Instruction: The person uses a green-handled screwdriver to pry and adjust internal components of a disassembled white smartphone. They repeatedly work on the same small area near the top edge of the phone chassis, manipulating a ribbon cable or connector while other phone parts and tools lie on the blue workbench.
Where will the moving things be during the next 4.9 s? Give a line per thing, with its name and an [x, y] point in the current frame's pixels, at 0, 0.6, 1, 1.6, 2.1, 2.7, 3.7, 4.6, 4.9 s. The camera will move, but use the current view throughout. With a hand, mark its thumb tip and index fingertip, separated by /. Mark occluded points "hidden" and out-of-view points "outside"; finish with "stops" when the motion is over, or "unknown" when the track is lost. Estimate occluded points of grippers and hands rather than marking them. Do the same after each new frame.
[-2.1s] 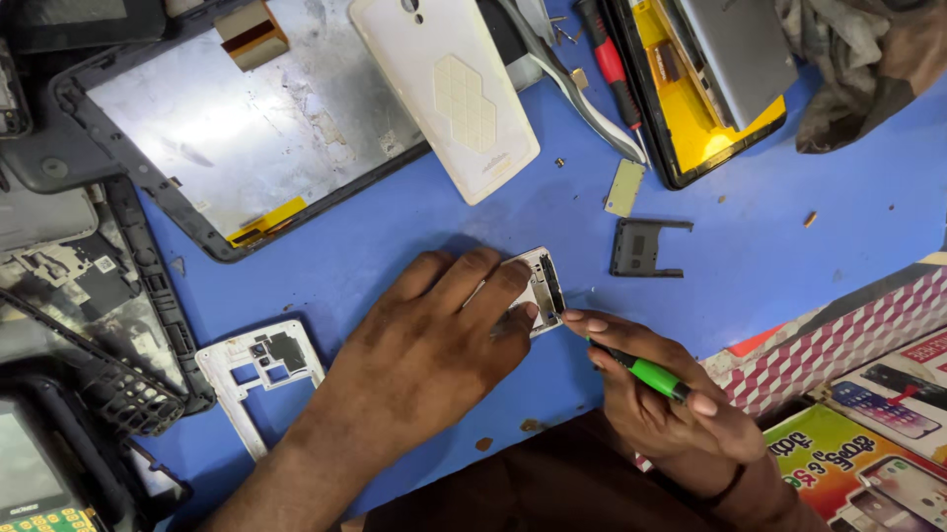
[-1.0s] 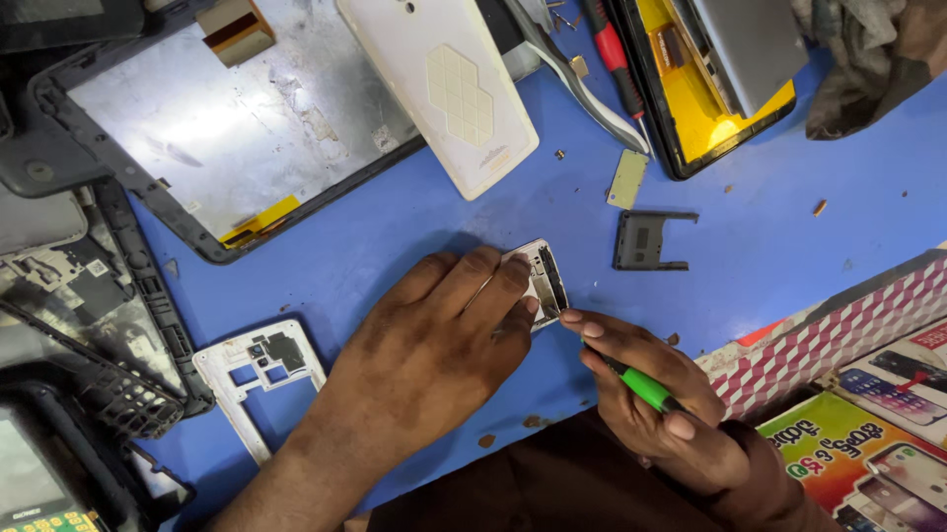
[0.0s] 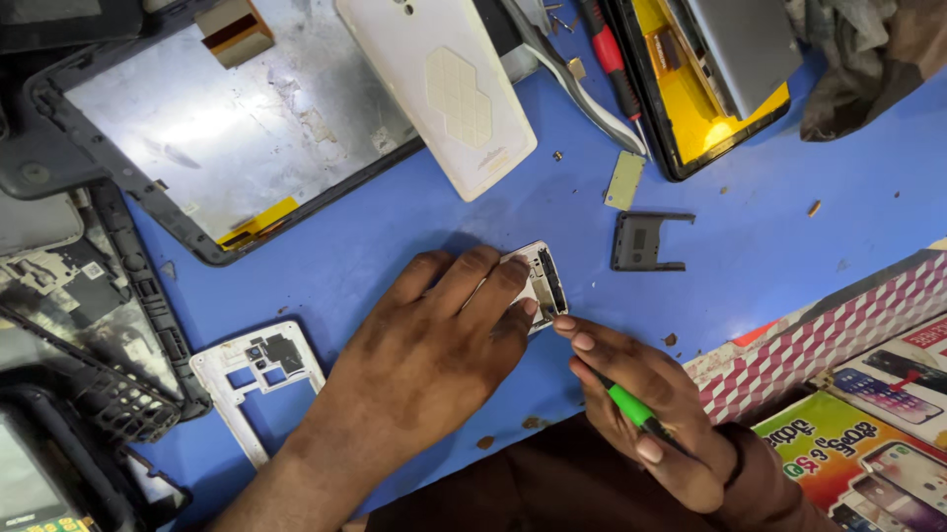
green and black screwdriver: [620, 396] [645, 378] [632, 384] [633, 381] [638, 383] [639, 376] [643, 367] stops
right hand: [640, 431]/[590, 344] [702, 413]/[600, 337] [670, 400]/[593, 347] [643, 380]/[596, 333] [674, 398]/[594, 344] [686, 392]/[598, 341] [658, 378]/[600, 332] [711, 362]/[616, 327] [704, 370]/[612, 332]

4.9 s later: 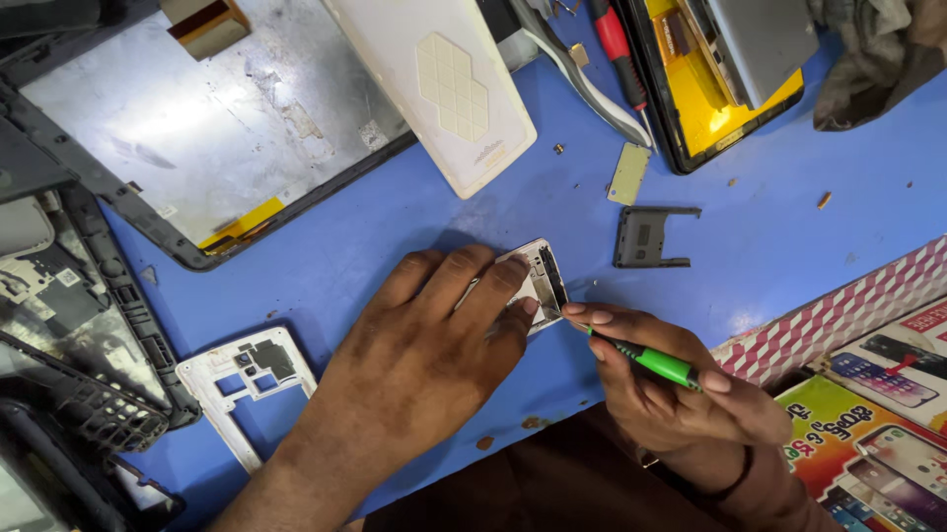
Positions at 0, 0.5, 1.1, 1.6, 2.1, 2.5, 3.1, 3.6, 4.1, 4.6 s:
green and black screwdriver: [650, 358] [651, 358] [658, 320] [651, 340] [654, 320] [634, 303] stops
right hand: [710, 368]/[614, 326] [664, 371]/[611, 316] [635, 332]/[711, 307] [623, 345]/[644, 328] [612, 337]/[571, 312] [590, 320]/[562, 305] [582, 311]/[556, 307] [579, 305]/[547, 305] [588, 303]/[552, 304] [589, 299]/[549, 301]

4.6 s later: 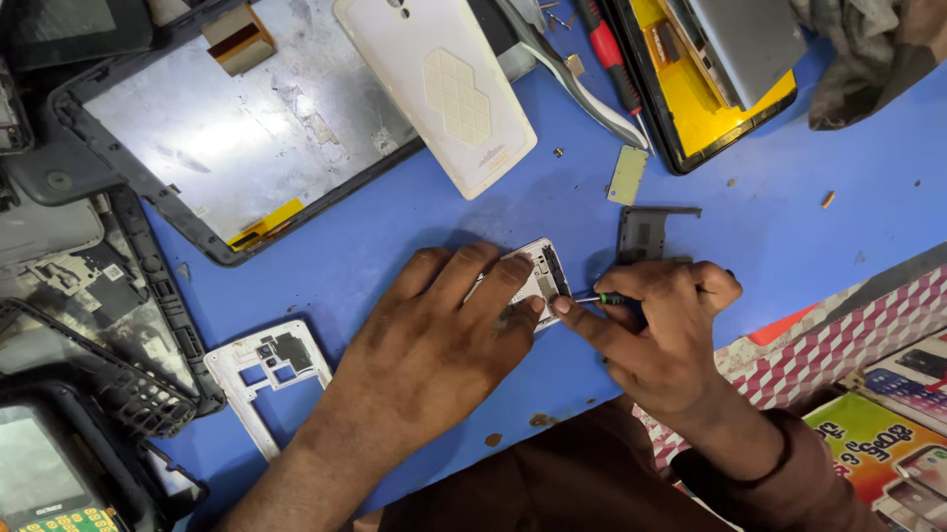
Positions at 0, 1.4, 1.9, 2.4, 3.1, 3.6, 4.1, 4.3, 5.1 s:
right hand: [596, 299]/[556, 300] [588, 307]/[558, 305] [590, 306]/[555, 307] [588, 308]/[559, 307] [589, 305]/[556, 304] [593, 304]/[557, 303] [608, 316]/[573, 303] [602, 308]/[569, 302] [613, 312]/[572, 297]

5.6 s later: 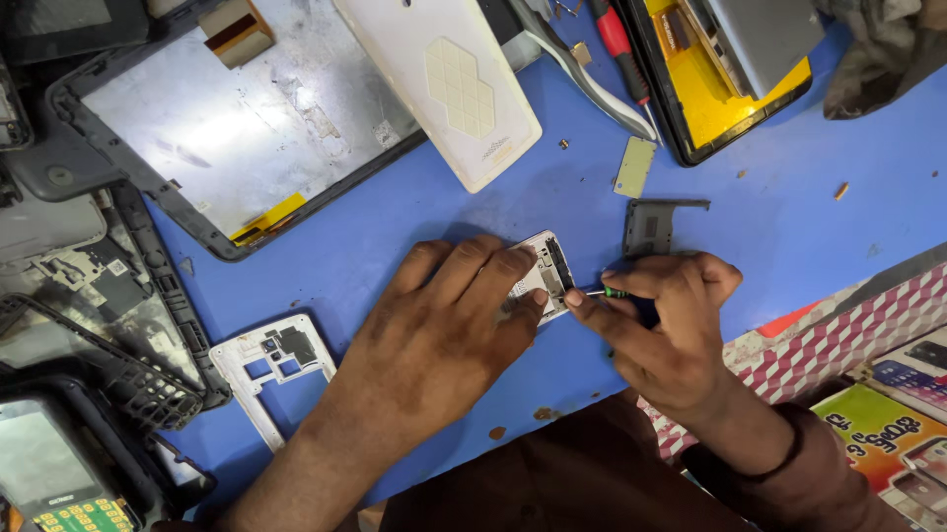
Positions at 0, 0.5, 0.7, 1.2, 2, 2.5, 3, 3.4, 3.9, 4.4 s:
green and black screwdriver: [642, 291] [641, 293] [644, 291] [643, 293] [644, 298] [637, 292] [639, 295] [637, 295] [726, 317] [703, 318]
left hand: [512, 339]/[516, 311] [513, 338]/[520, 309] [515, 339]/[520, 309] [518, 338]/[520, 306] [516, 340]/[520, 311] [515, 339]/[522, 309] [517, 339]/[522, 308] [518, 342]/[525, 309] [525, 362]/[534, 305] [536, 382]/[548, 304]
right hand: [606, 300]/[571, 297] [607, 301]/[572, 297] [612, 301]/[571, 294] [607, 298]/[569, 298] [600, 301]/[565, 300] [595, 299]/[561, 298] [591, 301]/[562, 299] [593, 303]/[559, 300] [727, 325]/[754, 309] [706, 327]/[742, 250]

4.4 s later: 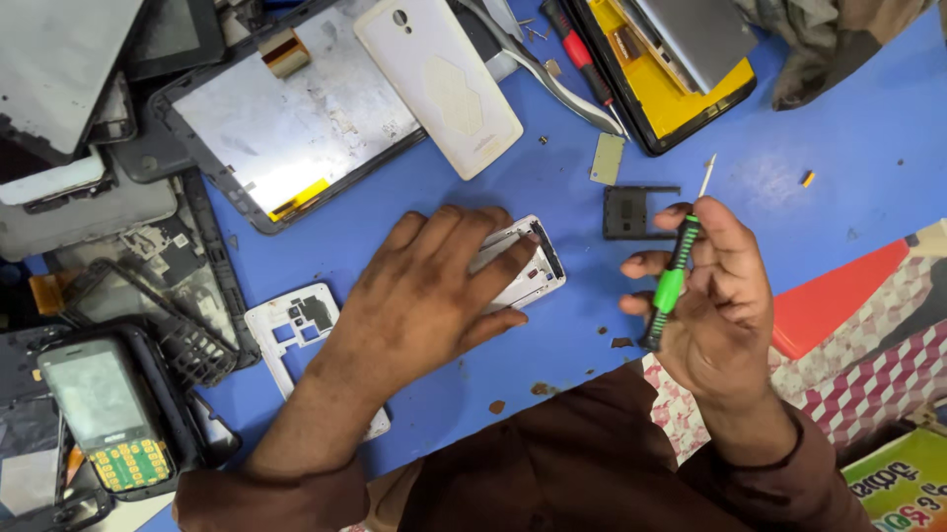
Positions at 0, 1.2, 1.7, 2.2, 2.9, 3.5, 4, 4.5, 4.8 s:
green and black screwdriver: [675, 273] [639, 311] [640, 320] [637, 319] [642, 311] [639, 313] stops
left hand: [519, 325]/[527, 250] [509, 301]/[509, 231] [508, 306]/[512, 233] stops
right hand: [678, 281]/[705, 208] [589, 301]/[588, 275] [592, 299]/[592, 283] [582, 297]/[583, 276] [581, 298]/[579, 272] [580, 298]/[584, 279] [569, 297]/[572, 275] stops

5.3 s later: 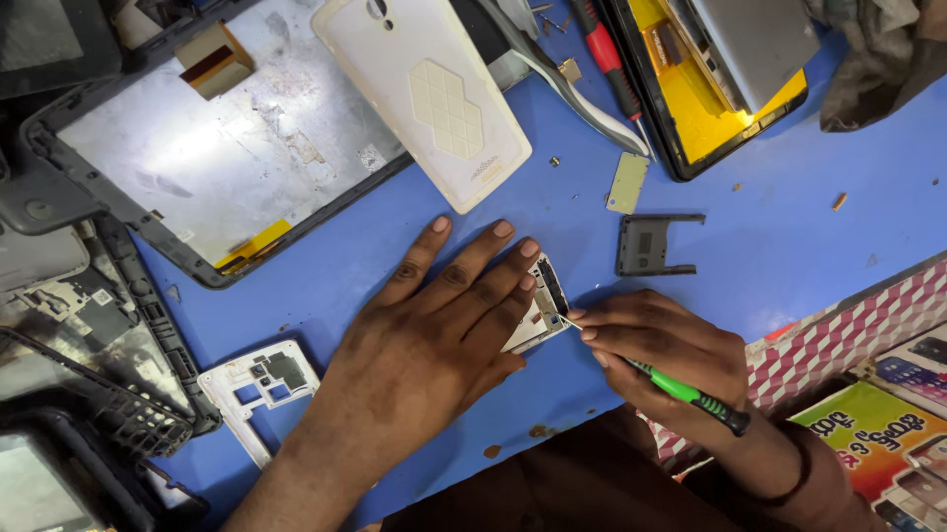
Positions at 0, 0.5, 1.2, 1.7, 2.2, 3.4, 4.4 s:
green and black screwdriver: [661, 380] [652, 383] [656, 381] [666, 369] [663, 370] [658, 380] [706, 368]
right hand: [595, 350]/[596, 329] [582, 348]/[583, 327] [584, 346]/[587, 326] [593, 343]/[601, 324] [591, 341]/[599, 327] [584, 348]/[594, 336] [663, 371]/[623, 313]

